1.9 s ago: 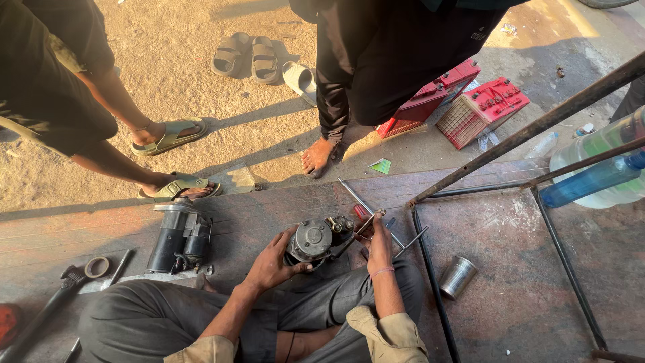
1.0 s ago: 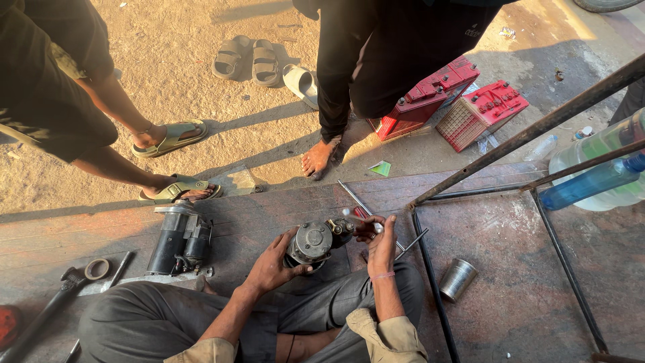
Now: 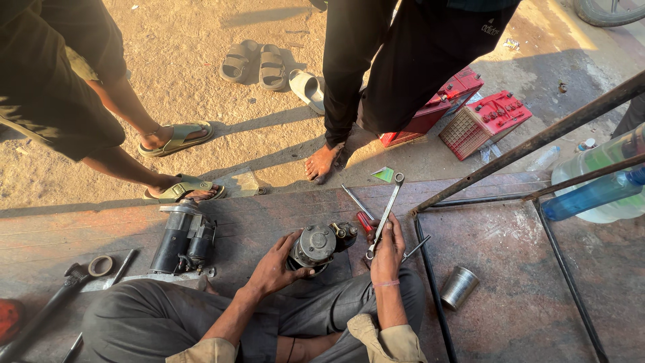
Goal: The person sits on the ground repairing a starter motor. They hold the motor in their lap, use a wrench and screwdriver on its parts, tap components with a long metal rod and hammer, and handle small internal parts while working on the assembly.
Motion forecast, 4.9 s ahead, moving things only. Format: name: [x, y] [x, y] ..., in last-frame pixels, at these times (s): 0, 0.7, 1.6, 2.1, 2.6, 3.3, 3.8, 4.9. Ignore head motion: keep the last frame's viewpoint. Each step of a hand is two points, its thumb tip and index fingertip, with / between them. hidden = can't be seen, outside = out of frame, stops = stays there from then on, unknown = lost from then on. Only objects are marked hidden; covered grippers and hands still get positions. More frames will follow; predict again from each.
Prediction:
silver ring spanner: [385, 217] [363, 291] [344, 291] [348, 292] [353, 288] [354, 282] [349, 268] [372, 213]
left hand: [313, 276]/[300, 229] [319, 271]/[314, 231] [316, 282]/[317, 221] [337, 260]/[347, 237] [342, 258]/[345, 240] [342, 256]/[345, 236] [338, 257]/[341, 238] [347, 259]/[337, 231]
right hand: [388, 224]/[386, 211] [358, 298]/[358, 289] [338, 291]/[331, 304] [350, 284]/[344, 312] [351, 282]/[351, 309] [352, 279]/[356, 306] [336, 275]/[331, 288] [388, 185]/[384, 181]

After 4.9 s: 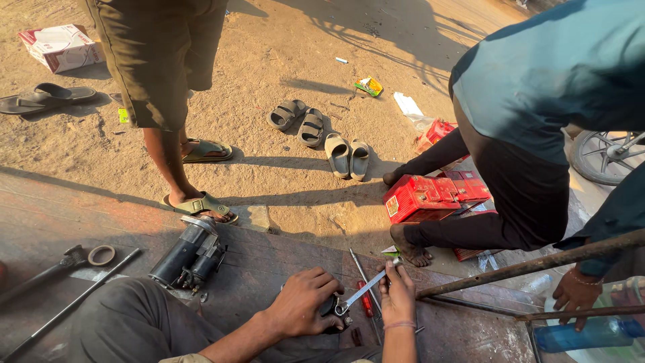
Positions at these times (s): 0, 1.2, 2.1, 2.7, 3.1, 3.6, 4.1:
silver ring spanner: [367, 287] [366, 352] [339, 345] stops
left hand: [339, 327]/[336, 294] [335, 315]/[336, 305] [335, 322]/[331, 304] [333, 323]/[340, 307] [325, 322]/[332, 310] [331, 325]/[335, 311] [329, 325]/[333, 312]
right hand: [389, 264]/[386, 258] [376, 331]/[360, 314] [363, 304]/[350, 300] stops

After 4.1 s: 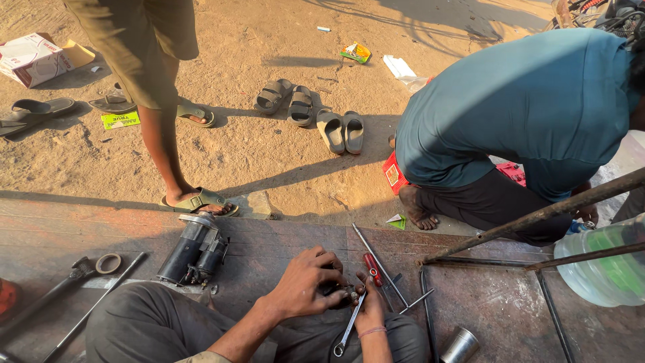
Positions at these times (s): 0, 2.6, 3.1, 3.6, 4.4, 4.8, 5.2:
grey starter motor with round end cap: [333, 290] [330, 269] [330, 269] [330, 269] [314, 294] stops
silver ring spanner: [354, 318] [336, 324] stops
left hand: [340, 299]/[341, 286] [259, 263]/[267, 168] [245, 310]/[248, 193] [255, 332]/[260, 201] [302, 322]/[311, 274] stops

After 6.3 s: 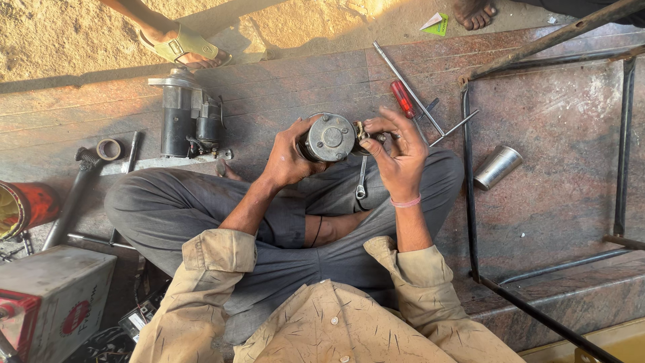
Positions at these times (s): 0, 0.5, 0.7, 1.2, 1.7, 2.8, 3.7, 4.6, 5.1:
silver ring spanner: [363, 168] [363, 168] [363, 168] [363, 168] [363, 168] [363, 168] [363, 168] [365, 117] [356, 108]
left hand: [329, 167]/[326, 118] [348, 170]/[350, 113] [356, 152]/[357, 127] [354, 148]/[359, 130] [365, 126]/[359, 115] [342, 93]/[343, 94] [299, 149]/[313, 114] [323, 166]/[318, 119] [327, 165]/[317, 119]
right hand: [360, 140]/[381, 107] [396, 123]/[400, 105] [390, 128]/[391, 114] [384, 126]/[380, 123] [382, 125]/[380, 121] [373, 120]/[376, 115] [354, 147]/[366, 124] [346, 119]/[355, 104] [353, 112]/[366, 100]

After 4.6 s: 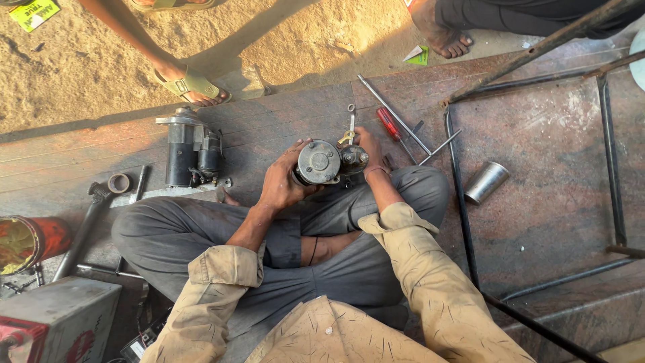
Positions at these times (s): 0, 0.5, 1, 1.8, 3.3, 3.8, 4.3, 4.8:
grey starter motor with round end cap: [326, 162] [327, 163] [328, 162] [329, 161] [346, 159] stops
silver ring spanner: [351, 141] [340, 133] stops
long steel T-handle socket wrench: [395, 115] [395, 115] [396, 117] [417, 116] [391, 126] [359, 116] stops
left hand: [319, 190]/[312, 145] [323, 188]/[311, 146] [324, 189]/[314, 145] [323, 191]/[317, 147] [363, 178]/[349, 130] [363, 180]/[350, 123] [362, 178]/[346, 120] [358, 178]/[344, 121]
right hand: [341, 144]/[349, 131] [347, 137]/[358, 126] [434, 149]/[436, 146] [439, 141]/[453, 123] outside/[533, 7] outside outside/[457, 43] [383, 13]/[432, 81]

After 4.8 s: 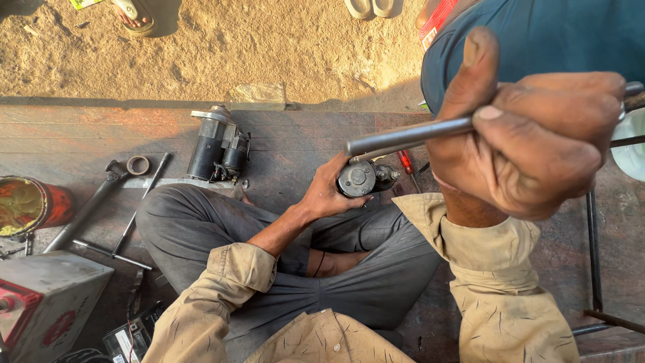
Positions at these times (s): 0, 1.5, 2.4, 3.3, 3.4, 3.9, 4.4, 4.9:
long steel T-handle socket wrench: [428, 139] [395, 124] [432, 157] [452, 157] [449, 160] [431, 170] [429, 208] [453, 167]
left hand: [369, 201]/[366, 146] [360, 200]/[367, 163] [361, 202]/[370, 162] [359, 199]/[365, 163] [359, 199]/[364, 165] [355, 197]/[360, 162] [362, 193]/[363, 161] [354, 197]/[361, 164]
right hand: [459, 59]/[493, 119] outside/[416, 72] [522, 16]/[479, 75] [470, 87]/[481, 53] [506, 82]/[522, 50] [462, 81]/[484, 75] [382, 214]/[450, 225] [602, 258]/[510, 231]

